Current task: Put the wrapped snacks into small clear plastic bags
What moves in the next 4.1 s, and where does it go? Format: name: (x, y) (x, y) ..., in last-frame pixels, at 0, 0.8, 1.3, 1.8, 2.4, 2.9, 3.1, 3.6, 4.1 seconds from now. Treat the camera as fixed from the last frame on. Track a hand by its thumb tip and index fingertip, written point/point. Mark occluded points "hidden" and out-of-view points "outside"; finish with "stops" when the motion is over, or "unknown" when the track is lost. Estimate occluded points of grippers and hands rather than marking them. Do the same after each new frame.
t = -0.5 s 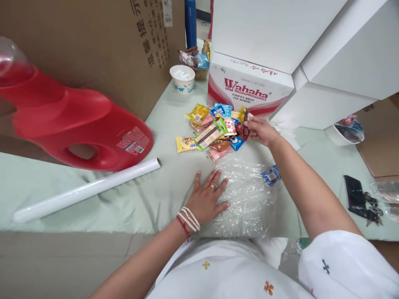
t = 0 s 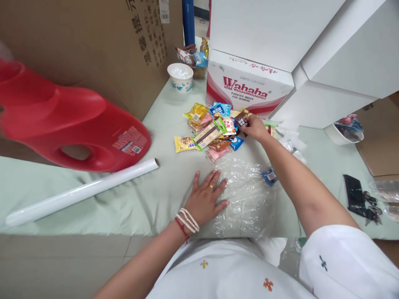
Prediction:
dark brown snack packets: (242, 120) (266, 145) (259, 150) (259, 150) (262, 151) (263, 150) (259, 155) (259, 156) (267, 150)
small yellow snack packet: (246, 114) (257, 126) stops
small red snack packet: (242, 133) (272, 132) (267, 130) stops
right hand: (240, 131)/(245, 124) (273, 152)/(274, 144) (262, 158)/(264, 146) (265, 157)/(258, 146) (264, 151)/(260, 142) (267, 152)/(261, 145) (262, 157)/(260, 150) (264, 154)/(259, 151) (268, 158)/(267, 146)

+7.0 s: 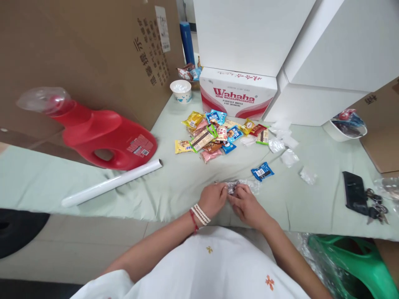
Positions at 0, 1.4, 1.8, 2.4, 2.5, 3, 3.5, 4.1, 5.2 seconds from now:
dark brown snack packets: (232, 189) (317, 160) (377, 125) (362, 124) stops
clear plastic bag: (236, 188) (318, 160) (377, 125) (362, 124) stops
clear plastic bag: (307, 175) (307, 175) (307, 175) (307, 175) (307, 175) (267, 181) (239, 187) (239, 194) (238, 185)
left hand: (225, 189)/(227, 195) (207, 197)/(214, 183) unknown
right hand: (235, 202)/(223, 196) (321, 166)/(327, 161) (391, 117)/(377, 118) unknown

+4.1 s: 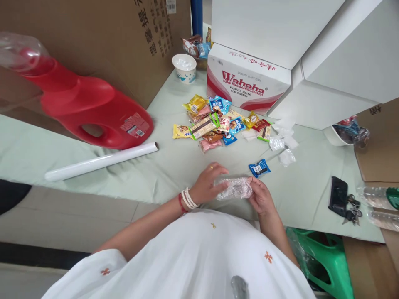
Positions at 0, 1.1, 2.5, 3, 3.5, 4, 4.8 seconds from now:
clear plastic bag: (234, 188) (234, 179) (223, 158) (233, 159) (241, 153) (231, 155) (238, 159)
left hand: (230, 183)/(227, 177) (214, 165)/(210, 170) (204, 149)/(200, 153) (224, 157)/(219, 162) (230, 158)/(226, 161) (225, 151)/(219, 153) (229, 157)/(227, 160)
right hand: (248, 181)/(247, 186) (252, 183)/(252, 185) (238, 165)/(239, 169) (236, 170)/(236, 175) (244, 171)/(243, 173) (240, 177)/(242, 171) (238, 172)/(237, 171)

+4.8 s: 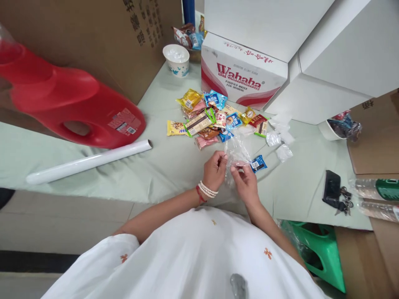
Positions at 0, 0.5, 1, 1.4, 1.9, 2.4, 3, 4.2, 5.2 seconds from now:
clear plastic bag: (236, 155) (232, 172) (226, 170) (217, 169) (219, 174) (224, 166) (225, 177) stops
green-edged wafer snack packets: (261, 128) (261, 128) (261, 128) (261, 128) (261, 128) (261, 128) (261, 128) (260, 100) (238, 133)
left hand: (226, 154)/(225, 157) (223, 159)/(223, 164) (217, 162)/(219, 167) (209, 159)/(211, 163) (204, 159)/(207, 162) (201, 168)/(205, 162) (201, 180)/(208, 167) (201, 187)/(205, 166) (202, 186)/(205, 166)
right hand: (236, 169)/(235, 167) (253, 165)/(249, 168) (247, 166)/(245, 167) (246, 170)/(243, 177) (240, 174)/(242, 176) (251, 186)/(252, 191) (239, 168)/(239, 165) (264, 105)/(264, 107) (240, 131)/(235, 128)

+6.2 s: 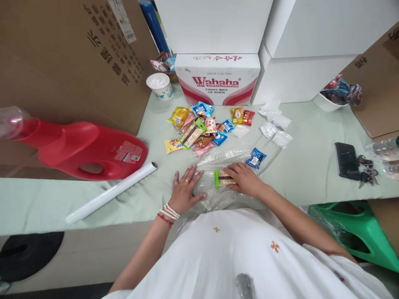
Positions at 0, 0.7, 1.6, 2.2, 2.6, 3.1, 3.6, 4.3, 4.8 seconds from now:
clear plastic bag: (224, 179) (224, 171) (226, 170) (226, 176) (226, 178) (221, 182) (219, 183) (230, 181) (221, 175)
left hand: (203, 192)/(202, 173) (199, 173)/(200, 176) (221, 169)/(223, 172) (219, 172)/(220, 175) (221, 176)/(219, 172) (206, 193)/(214, 192) (202, 193)/(202, 193) (226, 185)/(222, 178) (224, 178)/(222, 183)
right hand: (229, 186)/(223, 171) (252, 173)/(249, 176) (229, 161)/(227, 161) (226, 169)/(226, 169) (229, 166)/(226, 167) (235, 189)/(226, 191) (233, 189)/(223, 188) (246, 175)/(247, 175) (229, 185)/(221, 176)

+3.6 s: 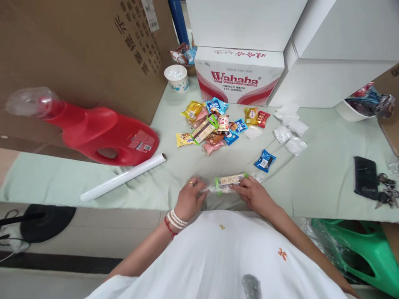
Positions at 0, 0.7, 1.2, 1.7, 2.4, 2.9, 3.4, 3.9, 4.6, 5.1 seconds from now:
clear plastic bag: (227, 183) (238, 183) (231, 175) (271, 167) outside (376, 88) (378, 92) (374, 84) (379, 85) (379, 85)
green-edged wafer snack packets: (231, 181) (238, 183) (231, 175) (269, 168) outside (376, 88) (378, 92) (374, 84) (379, 85) (379, 85)
clear plastic bag: (296, 146) (296, 146) (296, 146) (296, 146) (296, 146) (296, 146) (296, 146) (296, 146) (293, 146) (253, 174)
left hand: (208, 190)/(208, 190) (232, 185)/(229, 178) (232, 178)/(228, 183) (245, 180)/(244, 177) (201, 187)/(201, 184) (199, 188)/(200, 185) (199, 189)/(201, 186) (200, 188)/(201, 185) (217, 179)/(218, 182) (249, 168)/(246, 174)
right hand: (239, 190)/(229, 188) (254, 178)/(255, 178) (236, 187)/(229, 176) (267, 179)/(269, 167) outside (381, 99)/(381, 97) (397, 101)/(378, 101) (387, 89)/(367, 88) (292, 153)/(291, 156) (263, 179)/(260, 183)

